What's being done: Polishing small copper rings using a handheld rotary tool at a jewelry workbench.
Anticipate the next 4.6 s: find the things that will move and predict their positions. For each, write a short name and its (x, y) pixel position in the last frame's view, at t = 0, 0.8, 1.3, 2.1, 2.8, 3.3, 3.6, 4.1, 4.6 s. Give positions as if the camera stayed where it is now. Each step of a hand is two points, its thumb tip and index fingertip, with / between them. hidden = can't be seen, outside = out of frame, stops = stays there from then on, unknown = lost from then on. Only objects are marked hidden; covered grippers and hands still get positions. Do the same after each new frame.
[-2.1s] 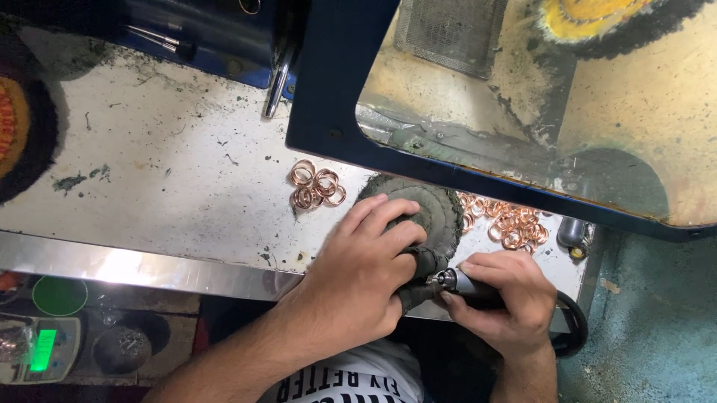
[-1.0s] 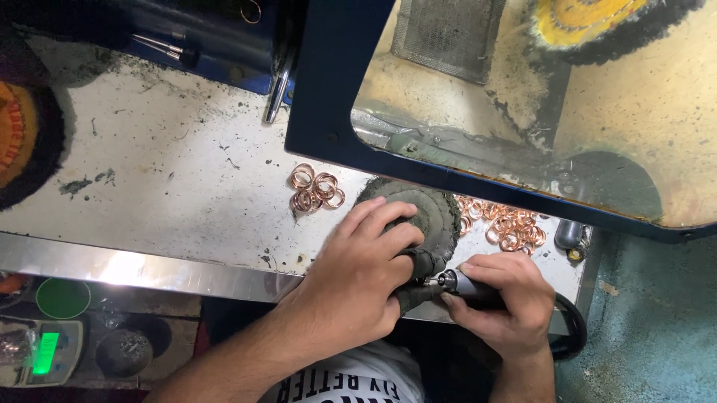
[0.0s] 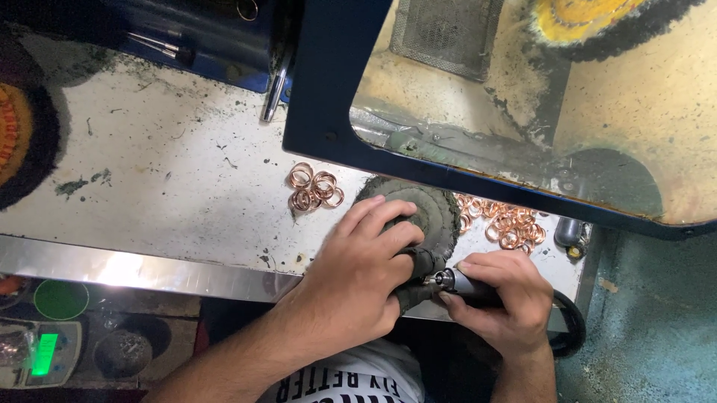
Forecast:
gray handheld rotary tool: (463, 282) (462, 282) (464, 282) (467, 283) (465, 280) (465, 282) (464, 283) (462, 280) (520, 274)
right hand: (442, 292)/(464, 268) (441, 291)/(464, 267) (442, 291)/(463, 267) (444, 288)/(469, 267) (443, 287)/(465, 265) (443, 291)/(467, 267) (443, 292)/(465, 269) (440, 288)/(465, 265) (496, 274)/(531, 263)

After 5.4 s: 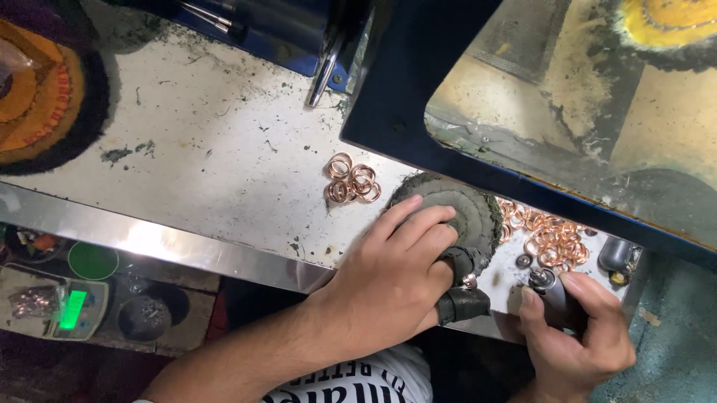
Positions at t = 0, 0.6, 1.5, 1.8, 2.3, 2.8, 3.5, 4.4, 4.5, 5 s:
gray handheld rotary tool: (553, 294) (553, 295) (547, 295) (544, 294) (545, 294) (599, 295) (562, 263) (542, 264) (546, 271) (509, 268)
small copper ring: (469, 281) (453, 272) (425, 255) hidden hidden hidden hidden hidden hidden hidden
small copper ring: hidden hidden hidden hidden hidden hidden hidden hidden (502, 268) (457, 284)
left hand: (429, 294)/(424, 285) (439, 289)/(432, 293) (429, 281)/(418, 234) (370, 209)/(344, 180) (345, 216)/(335, 163) (342, 249)/(330, 212) (315, 296)/(339, 250) (327, 280)/(344, 245) (318, 283)/(345, 247) (435, 301)/(439, 273)
right hand: (529, 288)/(567, 281) (529, 289)/(565, 281) (526, 286)/(559, 278) (524, 287)/(559, 278) (521, 285)/(560, 276) (556, 279)/(603, 280) (531, 251)/(552, 250) (516, 257)/(534, 248) (513, 261)/(538, 248) (459, 279)/(504, 244)

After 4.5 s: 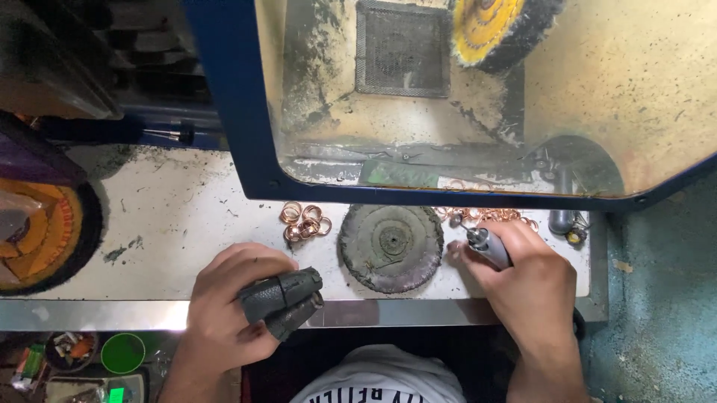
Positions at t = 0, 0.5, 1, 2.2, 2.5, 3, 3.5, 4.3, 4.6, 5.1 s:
gray handheld rotary tool: (491, 249) (459, 255) (484, 263) (477, 218) (489, 263) (459, 282) stops
small copper ring: (455, 256) (415, 281) stops
left hand: (284, 310)/(294, 274) (396, 300)/(391, 275) (386, 299)/(388, 287) (398, 294)/(389, 284) (383, 299)/(385, 283) (384, 296)/(387, 285) (376, 299)/(383, 287) stops
right hand: (461, 247)/(479, 230) (421, 277)/(450, 235) (427, 284)/(469, 243) (454, 224)/(476, 211) (471, 269)/(490, 248) (433, 289)/(459, 267) (430, 293)/(453, 267) stops

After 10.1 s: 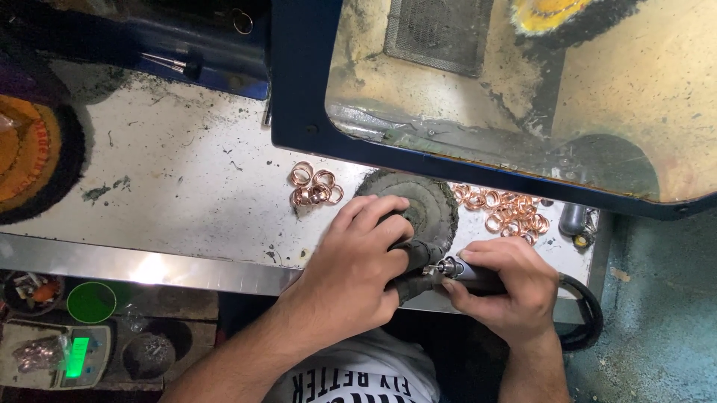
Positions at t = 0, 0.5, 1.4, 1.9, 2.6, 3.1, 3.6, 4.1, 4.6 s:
gray handheld rotary tool: (467, 270) (469, 271) (468, 269) (466, 270) (518, 252) (514, 255) (515, 254) (548, 256) (560, 254)
small copper ring: (427, 271) (427, 271) (426, 271) (426, 271) (425, 268) (392, 252) hidden hidden hidden
left hand: (386, 282)/(394, 272) (384, 282)/(390, 274) (384, 280)/(392, 274) (387, 282)/(394, 274) (393, 283)/(389, 273) (378, 282)/(371, 251) (301, 195)/(285, 186) (320, 254)/(295, 227) (317, 263)/(307, 232)
right hand: (442, 279)/(466, 256) (444, 280)/(466, 255) (444, 281)/(464, 255) (441, 279)/(462, 257) (494, 250)/(529, 241) (492, 253)/(524, 243) (493, 250)/(525, 238) (522, 253)/(561, 240) (528, 246)/(563, 236)

